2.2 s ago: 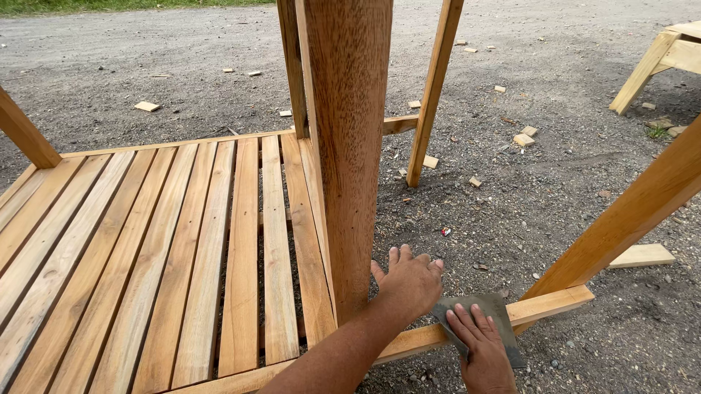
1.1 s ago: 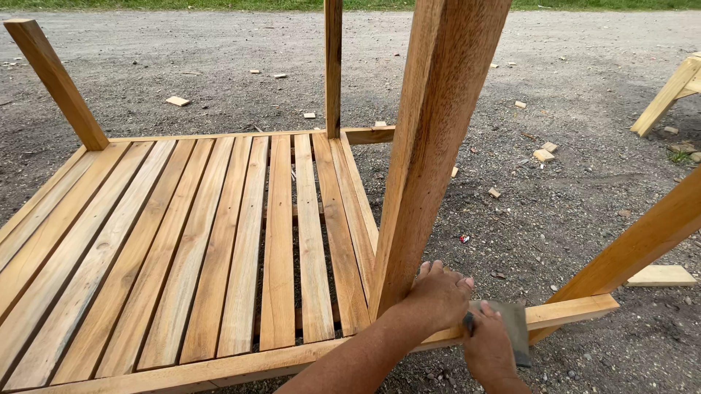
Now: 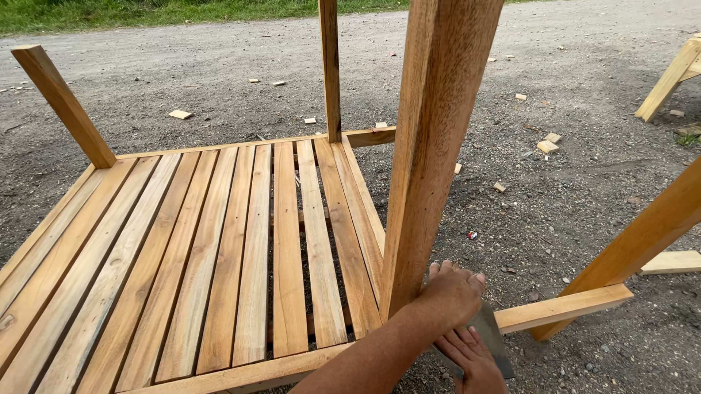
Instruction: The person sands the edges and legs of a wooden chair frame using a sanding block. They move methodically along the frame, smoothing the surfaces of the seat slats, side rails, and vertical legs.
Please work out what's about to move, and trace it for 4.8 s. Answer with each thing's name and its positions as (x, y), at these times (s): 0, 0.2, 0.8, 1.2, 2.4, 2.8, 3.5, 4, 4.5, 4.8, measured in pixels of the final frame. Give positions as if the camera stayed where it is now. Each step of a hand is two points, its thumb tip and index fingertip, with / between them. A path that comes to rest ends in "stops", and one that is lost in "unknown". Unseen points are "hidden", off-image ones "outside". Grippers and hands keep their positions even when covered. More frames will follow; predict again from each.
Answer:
gray folded sandpaper sheet: (482, 339) (537, 323) (509, 336) (566, 318) (551, 334) (521, 339) (510, 339) (562, 327) (470, 347) (466, 347)
left hand: (484, 276)/(471, 279) (480, 277)/(465, 274) (482, 274)/(465, 270) (480, 279)/(467, 281) (478, 279)/(467, 282) (483, 278)/(470, 280) (482, 295)/(472, 300) (480, 302)/(474, 314) (482, 306)/(472, 310) (476, 308)/(469, 331)
right hand: (451, 361)/(440, 332) (513, 328)/(507, 305) (475, 343)/(473, 318) (536, 320)/(542, 300) (535, 309)/(539, 302) (510, 333)/(517, 319) (518, 328)/(509, 332) (576, 310)/(576, 316) (461, 339)/(473, 328) (448, 339)/(454, 335)

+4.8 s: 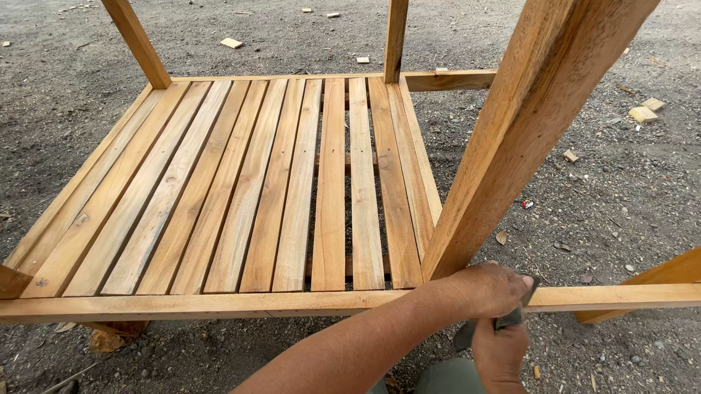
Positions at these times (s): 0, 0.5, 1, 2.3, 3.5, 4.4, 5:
gray folded sandpaper sheet: (504, 317) (483, 262) hidden hidden (499, 303) (470, 312) (361, 288)
left hand: (529, 282)/(513, 303) (558, 292)/(556, 273) (567, 283)/(559, 277) (551, 275)/(548, 277) (520, 268)/(517, 264) (506, 267)/(500, 261) (508, 271)/(500, 266)
right hand: (485, 306)/(493, 303) (495, 288)/(504, 290) (442, 278)/(446, 275) (434, 256)/(433, 247) (478, 324)/(471, 296) (464, 339)/(445, 302) (391, 332)/(381, 310)

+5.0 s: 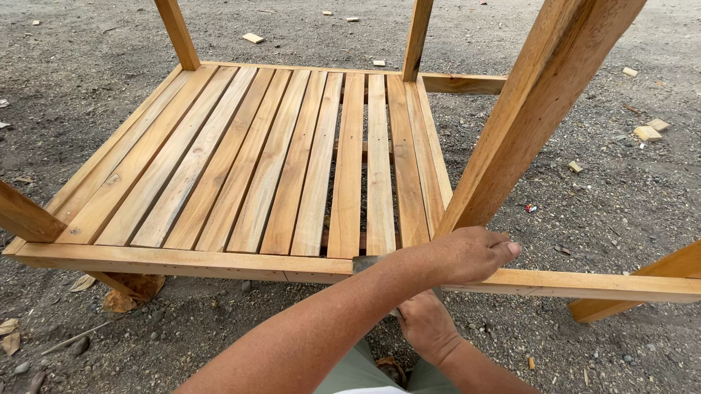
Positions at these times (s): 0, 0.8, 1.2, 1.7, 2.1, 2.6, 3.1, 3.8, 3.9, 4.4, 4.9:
gray folded sandpaper sheet: (372, 266) (526, 285) (514, 266) (487, 280) (494, 281) (477, 284) (478, 283) (461, 288) (441, 279) (436, 276) (428, 273)
left hand: (516, 248)/(508, 248) (448, 279)/(436, 275) (444, 272)/(429, 259) (449, 265)/(433, 236) (447, 266)/(433, 238) (446, 266)/(433, 238) (447, 266)/(434, 238) (427, 259)/(434, 233) (424, 263)/(433, 234) (423, 249)/(436, 237) (408, 241)/(422, 239)
right hand: (398, 309)/(390, 288) (484, 291)/(480, 276) (503, 271)/(501, 269) (476, 266)/(478, 261) (485, 269)/(487, 264) (477, 271)/(480, 265) (472, 276)/(473, 272) (451, 275)/(454, 271) (429, 279)/(433, 273) (424, 283)/(427, 277) (414, 283)/(415, 274)

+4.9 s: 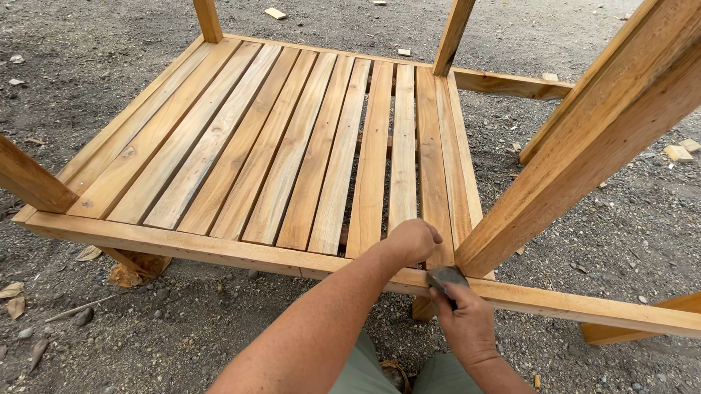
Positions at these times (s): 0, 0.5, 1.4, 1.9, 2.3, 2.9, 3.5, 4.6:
gray folded sandpaper sheet: (447, 282) (445, 280) (396, 273) (428, 279) (404, 294) (426, 309) (488, 313) (472, 310)
right hand: (431, 290)/(433, 282) (432, 292)/(433, 280) (389, 299)/(378, 278) (423, 302)/(409, 283) (417, 311)/(399, 296) (424, 321)/(428, 316) (522, 303)/(512, 296) (501, 307)/(493, 298)

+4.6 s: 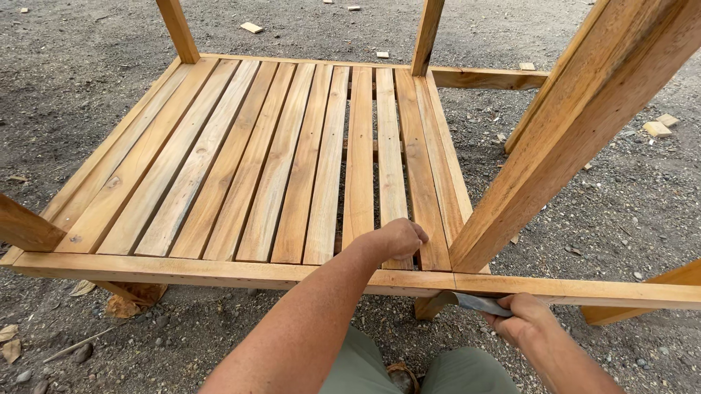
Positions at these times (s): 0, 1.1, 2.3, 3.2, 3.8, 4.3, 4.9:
gray folded sandpaper sheet: (473, 303) (376, 298) (429, 294) (461, 303) (473, 310) (496, 315) (529, 315)
left hand: (415, 243)/(427, 242) (388, 238)/(401, 239) (413, 240)/(427, 238) (432, 248)/(440, 247) (431, 248)/(434, 248) (430, 248)/(428, 250) (431, 247)/(433, 247)
right hand: (501, 298)/(492, 290) (395, 291)/(391, 286) (459, 296)/(448, 286) (496, 301)/(492, 291) (502, 305)/(499, 298) (523, 305)/(521, 301) (561, 305)/(563, 304)

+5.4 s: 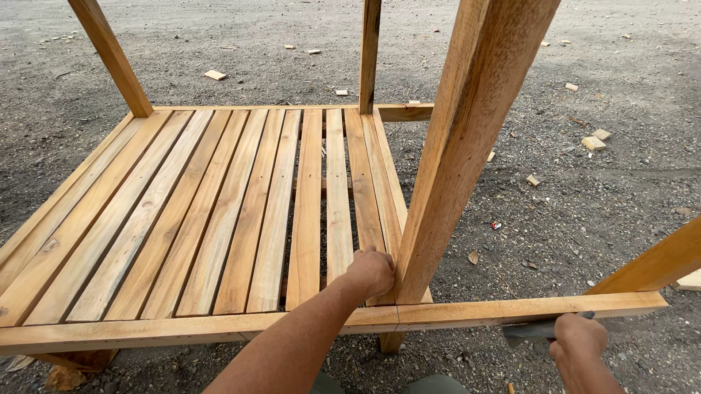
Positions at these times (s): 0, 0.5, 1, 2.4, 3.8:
gray folded sandpaper sheet: (542, 328) (550, 300) (508, 317) (396, 306) (338, 249)
left hand: (386, 276)/(390, 272) (388, 278)/(389, 271) (386, 282)/(391, 273) (356, 267)/(367, 262) (336, 252)/(331, 239)
right hand: (570, 316)/(568, 319) (534, 316)/(551, 293) (470, 327)/(466, 297) (375, 323)/(372, 296) (344, 275)/(323, 248)

